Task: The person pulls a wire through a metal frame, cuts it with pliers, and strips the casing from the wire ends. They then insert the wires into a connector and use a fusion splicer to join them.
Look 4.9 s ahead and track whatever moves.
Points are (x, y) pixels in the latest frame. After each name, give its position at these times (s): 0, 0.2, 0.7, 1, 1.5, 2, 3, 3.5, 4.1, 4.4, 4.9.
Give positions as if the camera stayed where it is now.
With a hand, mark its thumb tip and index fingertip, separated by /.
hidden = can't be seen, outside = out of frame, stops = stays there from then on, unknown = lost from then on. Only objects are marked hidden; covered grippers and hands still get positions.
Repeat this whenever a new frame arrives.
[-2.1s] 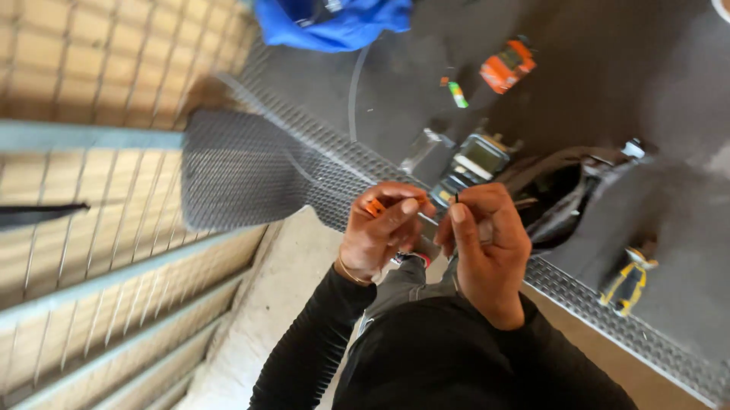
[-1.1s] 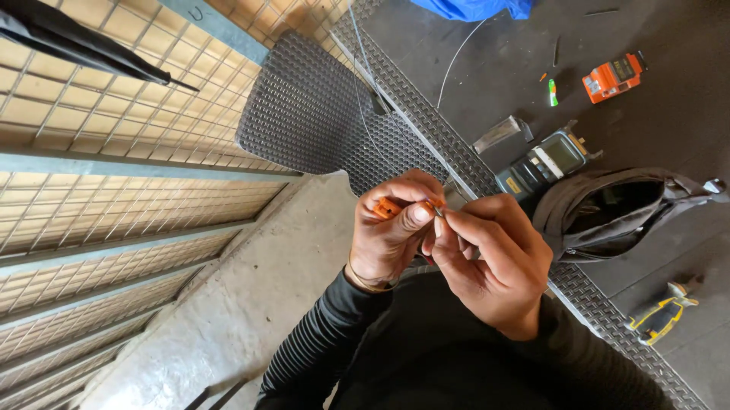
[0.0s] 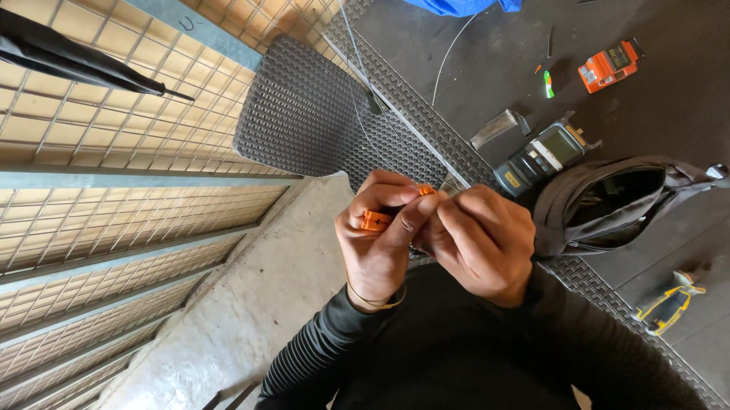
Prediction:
long orange plastic fiber guide: (375, 221) (387, 210) (375, 189) (378, 184) (377, 178) (383, 170) (393, 189) (391, 155) (405, 159) (416, 160) (394, 170)
thin fiber cable with orange end clip: (428, 191) (428, 174) (420, 162) (420, 156) (425, 158) (424, 149) (430, 162) (431, 144) (446, 157) (446, 167) (451, 162)
left hand: (429, 203)/(422, 198) (426, 184)/(419, 187) (416, 174)/(412, 173) (413, 167)/(407, 175) (419, 171)/(416, 165) (414, 161)/(411, 160) (436, 172)/(420, 164) (418, 153)/(423, 150) (429, 161)/(444, 149) (439, 174)/(449, 167) (435, 174)/(436, 155)
right hand: (429, 197)/(443, 194) (431, 198)/(441, 190) (429, 179)/(432, 175) (417, 182)/(427, 177) (427, 173)/(434, 164) (423, 175)/(430, 169) (428, 190)/(438, 180) (436, 172)/(443, 158) (464, 169)/(462, 173) (477, 175)/(463, 191) (455, 182)/(460, 182)

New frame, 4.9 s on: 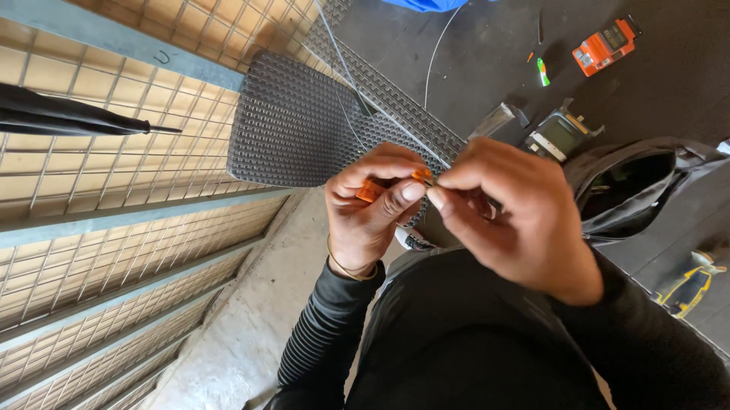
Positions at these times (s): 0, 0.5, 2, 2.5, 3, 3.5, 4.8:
long orange plastic fiber guide: (370, 190) (366, 186) (360, 210) (358, 221) (365, 210) (372, 201) (397, 210)
thin fiber cable with orange end clip: (425, 178) (415, 171) (406, 190) (405, 208) (411, 196) (412, 198) (430, 216)
left hand: (412, 190)/(411, 171) (411, 180)/(410, 176) (399, 201)/(394, 186) (399, 217)/(394, 204) (407, 205)/(403, 190) (401, 203)/(417, 188) (427, 223)/(433, 215)
right hand: (432, 199)/(437, 198) (426, 195)/(432, 182) (420, 199)/(422, 189) (418, 215)/(412, 202) (418, 213)/(420, 197) (432, 207)/(434, 204) (455, 219)/(448, 233)

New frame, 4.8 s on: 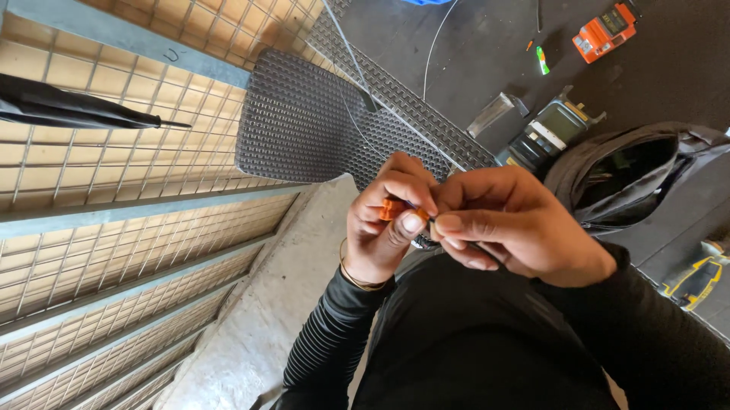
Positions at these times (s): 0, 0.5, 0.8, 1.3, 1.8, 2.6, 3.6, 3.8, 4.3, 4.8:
long orange plastic fiber guide: (391, 210) (407, 211) (404, 190) (402, 183) (394, 167) (412, 172) (393, 139) (397, 138) (402, 137) (397, 121)
thin fiber cable with orange end clip: (424, 215) (433, 210) (428, 196) (439, 199) (456, 157) (451, 127) (410, 151) (412, 149) (418, 147) (433, 174)
left hand: (420, 222)/(428, 214) (436, 219)/(441, 204) (424, 200)/(432, 203) (427, 191)/(435, 180) (379, 162)/(413, 138) (395, 187)/(376, 167) (392, 161)/(390, 136) (399, 161)/(394, 136) (402, 160)/(402, 139) (404, 137)/(402, 129)
right hand: (448, 217)/(443, 232) (452, 214)/(444, 228) (442, 205)/(447, 222) (441, 213)/(435, 214) (454, 186)/(450, 187) (444, 154)/(455, 150) (412, 164)/(414, 141) (415, 164)/(413, 148) (422, 168)/(416, 145) (453, 176)/(442, 140)

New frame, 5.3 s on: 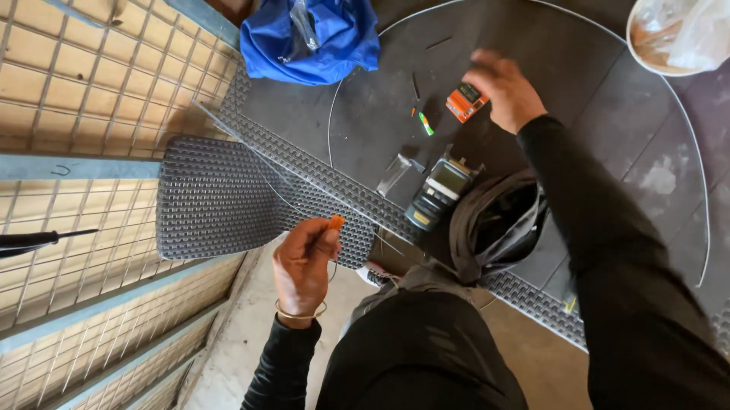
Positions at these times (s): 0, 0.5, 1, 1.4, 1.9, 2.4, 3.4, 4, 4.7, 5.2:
long orange plastic fiber guide: (335, 224) (351, 201) (388, 194) (367, 218) (339, 252) (305, 292) (336, 289) (349, 272) (361, 250) (369, 205)
thin fiber cable with orange end clip: (332, 273) hidden hidden hidden hidden hidden (326, 317) (344, 296) (356, 275) (371, 241)
orange fiber cleaver: (468, 99) (489, 104) (462, 101) (355, 207) (323, 249) (284, 247) (330, 228) (347, 210) (359, 187) (385, 161)
left hand: (329, 233)/(330, 227) (347, 209)/(347, 206) (382, 202)/(383, 201) (369, 220)/(369, 219) (342, 248)/(322, 205) (312, 261)/(291, 211) (357, 247)/(337, 204) (368, 232)/(353, 190) (379, 211)/(365, 175) (386, 176)/(372, 145)
right hand: (502, 83)/(483, 61) (503, 130)/(499, 101) (464, 72)/(470, 63) (353, 170)/(351, 164) (302, 203)/(316, 201) (367, 271)/(344, 267) (407, 231)/(363, 222) (425, 218)/(390, 210) (437, 198)/(422, 186) unknown

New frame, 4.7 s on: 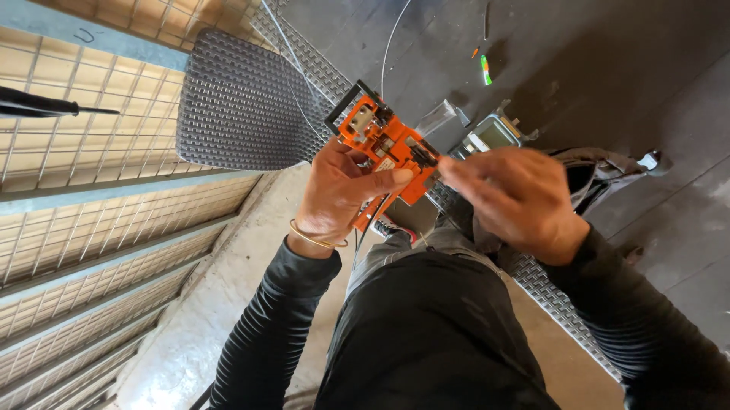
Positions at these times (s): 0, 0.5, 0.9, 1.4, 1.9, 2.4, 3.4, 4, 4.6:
long orange plastic fiber guide: (372, 212) (392, 163) (406, 130) (422, 92) (429, 99) (435, 107) hidden (427, 107) (427, 107)
thin fiber cable with orange end clip: (360, 237) (384, 204) (400, 182) (418, 158) (437, 134) (519, 136) (523, 170) (528, 138) (320, 216)
orange fiber cleaver: (386, 142) (417, 121) (473, 102) (578, 63) (585, 69) stops
green fiber connector: (485, 69) (485, 69) (485, 69) (485, 69) (485, 69) (485, 69) (485, 69) (465, 153) (342, 205)
left hand: (401, 175)/(395, 130) (417, 137)/(410, 98) (446, 113)/(431, 85) (433, 83)/(419, 93) (428, 90)/(412, 95) (441, 110)/(433, 105) (488, 75)/(489, 67) (462, 143)/(473, 126) (302, 220)/(315, 210)

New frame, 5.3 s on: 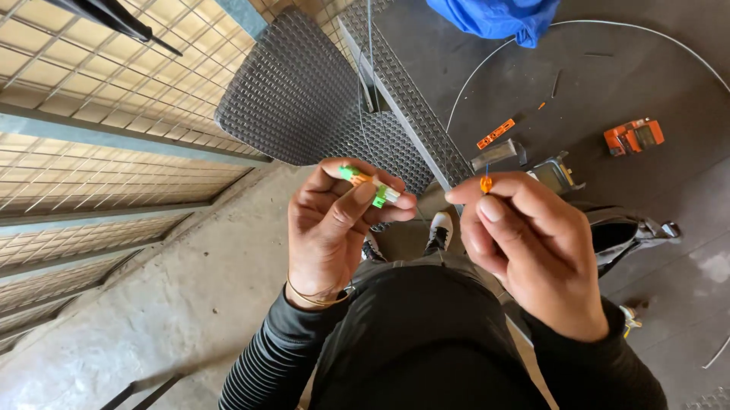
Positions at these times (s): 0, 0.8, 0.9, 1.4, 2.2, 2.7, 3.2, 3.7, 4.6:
thin fiber cable with orange end clip: (486, 184) (415, 225) (411, 227) (407, 221) (405, 214) (402, 212) (404, 209) (404, 207) (410, 200)
green fiber connector: (370, 186) (374, 190) (374, 191) (376, 191) (383, 192) (386, 193) (390, 192) (391, 191) (395, 186)
left hand: (361, 191)/(366, 177) (359, 198)/(366, 187) (350, 197)/(358, 188) (350, 199)/(360, 192) (359, 199)/(366, 190) (369, 203)/(371, 194) (371, 198)/(378, 193) (374, 198)/(381, 192) (383, 194)/(387, 187)
right hand: (490, 202)/(464, 194) (426, 231)/(409, 220) (424, 232)/(410, 224) (416, 230)/(410, 232) (416, 223)/(409, 222) (413, 223)/(409, 220) (411, 221)/(409, 218) (412, 219)/(410, 217) (413, 210)/(411, 206)

